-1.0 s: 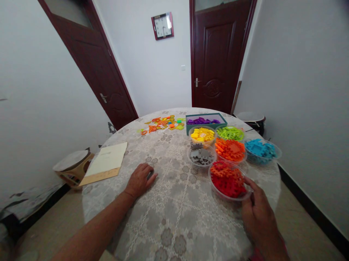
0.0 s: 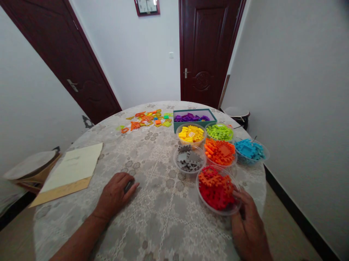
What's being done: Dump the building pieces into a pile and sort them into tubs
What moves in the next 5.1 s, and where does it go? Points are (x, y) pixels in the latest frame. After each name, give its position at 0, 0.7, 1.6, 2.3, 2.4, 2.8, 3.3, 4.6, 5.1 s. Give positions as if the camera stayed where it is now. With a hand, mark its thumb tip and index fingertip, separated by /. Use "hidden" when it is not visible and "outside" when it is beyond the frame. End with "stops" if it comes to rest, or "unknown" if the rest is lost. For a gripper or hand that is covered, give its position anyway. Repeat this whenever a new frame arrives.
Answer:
clear plastic tub: (218, 191) (218, 191) (223, 200) (163, 224) (148, 220) (125, 175) (137, 169) (143, 157) (142, 154)
red building pieces: (216, 188) (216, 188) (222, 198) (161, 222) (144, 218) (123, 174) (132, 175) (137, 174) (142, 169)
left hand: (137, 184)/(134, 182) (136, 184)/(133, 185) (131, 182)/(130, 185) (119, 177)/(122, 170) (114, 176)/(120, 168) (101, 171)/(121, 164) (120, 178)/(126, 167) (137, 192)/(141, 179) (144, 167)/(143, 158)
right hand: (233, 206)/(233, 194) (238, 208)/(234, 199) (247, 229)/(241, 216) (187, 236)/(184, 227) (168, 226)/(166, 220) (135, 173)/(141, 175) (146, 171)/(150, 173) (151, 165)/(153, 164) (153, 164)/(154, 164)

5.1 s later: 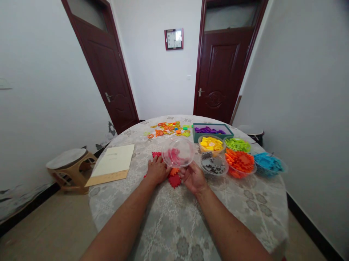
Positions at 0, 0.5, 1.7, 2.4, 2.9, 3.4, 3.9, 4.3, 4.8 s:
clear plastic tub: (178, 152) (184, 149) (187, 149) (193, 175) (262, 205) (256, 210) (261, 204) stops
clear plastic tub: (214, 166) (214, 166) (214, 166) (214, 166) (214, 166) (214, 166) (214, 166) (213, 165) (168, 163)
red building pieces: (169, 168) (164, 170) (161, 172) (161, 166) (162, 166) (161, 167) (159, 167) (157, 165) (154, 173)
gray building pieces: (213, 165) (213, 165) (213, 165) (213, 165) (213, 165) (213, 165) (213, 165) (212, 164) (168, 162)
left hand: (172, 166)/(170, 159) (166, 172)/(167, 166) (156, 190)/(157, 179) (158, 192)/(160, 179) (182, 188)/(184, 176) (180, 186)/(181, 175) (180, 186)/(180, 176) (172, 176)/(171, 169) (139, 164)/(140, 161)
right hand: (188, 161)/(187, 161) (193, 159)/(192, 158) (194, 159)/(193, 158) (215, 178)/(210, 179) (281, 218)/(273, 210) (272, 225)/(265, 214) (216, 190)/(215, 175) (215, 177)/(214, 176) (179, 161)/(178, 166)

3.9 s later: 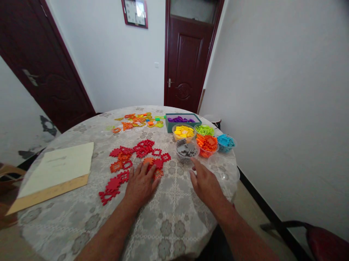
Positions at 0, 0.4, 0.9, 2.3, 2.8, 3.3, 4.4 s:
clear plastic tub: (187, 152) (186, 151) (142, 157) (186, 163) stops
red building pieces: (131, 163) (128, 162) (125, 171) (125, 171) (141, 168) (131, 166) (135, 162)
gray building pieces: (187, 151) (185, 151) (139, 157) (135, 161) (137, 159) (134, 158) (142, 153)
left hand: (158, 177)/(157, 168) (148, 169)/(146, 163) (104, 165)/(105, 161) (129, 166)/(123, 159) (140, 164)/(135, 158) (167, 154)/(160, 147) (151, 161)/(149, 155)
right hand: (191, 172)/(190, 159) (189, 161)/(188, 160) (155, 153)/(154, 158) (192, 171)/(192, 168) (186, 200)/(180, 191) (184, 198)/(178, 197) (183, 198)/(178, 197)

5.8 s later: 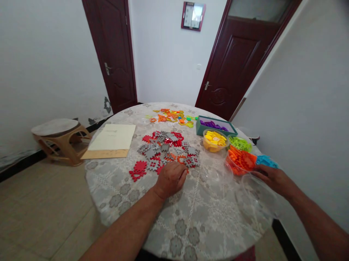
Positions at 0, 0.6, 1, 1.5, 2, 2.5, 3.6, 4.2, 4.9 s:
clear plastic tub: (240, 163) (243, 160) (249, 150) (165, 152) (167, 147) (205, 136) (211, 152) (241, 142) (240, 164)
orange building pieces: (241, 160) (243, 157) (250, 147) (166, 149) (166, 150) (168, 153) (167, 154) (167, 148) (167, 147)
left hand: (186, 172)/(186, 172) (185, 170)/(186, 172) (184, 166)/(184, 167) (133, 144)/(139, 141) (145, 152)/(149, 149) (171, 172)/(173, 160) (157, 157)/(155, 149) (182, 179)/(185, 169) (179, 170)/(181, 165)
right hand: (254, 173)/(252, 172) (257, 168)/(256, 167) (264, 163)/(264, 160) (179, 156)/(180, 160) (175, 154)/(174, 156) (208, 152)/(205, 153) (209, 172)/(205, 170) (254, 164)/(252, 160) (254, 168)/(252, 166)

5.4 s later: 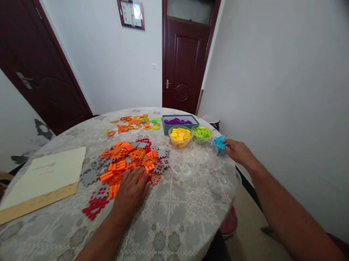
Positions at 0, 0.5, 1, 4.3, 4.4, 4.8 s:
clear plastic tub: (221, 145) (223, 146) (224, 147) hidden (227, 150) (227, 150)
orange building pieces: (127, 163) (127, 163) (127, 163) (133, 176) stops
blue building pieces: (220, 143) (223, 144) (223, 145) (134, 158) (135, 158) (138, 158)
left hand: (148, 182)/(149, 176) (148, 181)/(149, 175) (146, 182)/(147, 177) (129, 162)/(131, 155) (130, 159)/(128, 153) (138, 151)/(133, 148)
right hand: (227, 148)/(222, 144) (230, 152)/(229, 150) (230, 152)/(230, 151) unknown

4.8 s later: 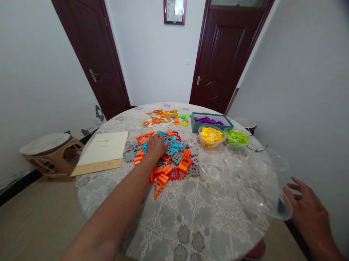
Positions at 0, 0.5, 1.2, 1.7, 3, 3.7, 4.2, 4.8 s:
clear plastic tub: (211, 137) (211, 137) (211, 137) (209, 138) (159, 147) (157, 143) (202, 116) (210, 133)
blue building pieces: (170, 148) (176, 147) (166, 149) (152, 152) (119, 176) stops
yellow building pieces: (211, 136) (211, 136) (211, 136) (209, 136) (160, 145) (153, 148) (153, 149) (157, 145)
left hand: (168, 142)/(164, 138) (168, 147)/(170, 145) (155, 158)/(155, 155) (162, 176)/(159, 159) (134, 159)/(138, 153) (138, 160)/(142, 152) (156, 163)/(156, 152) (172, 153)/(172, 146)

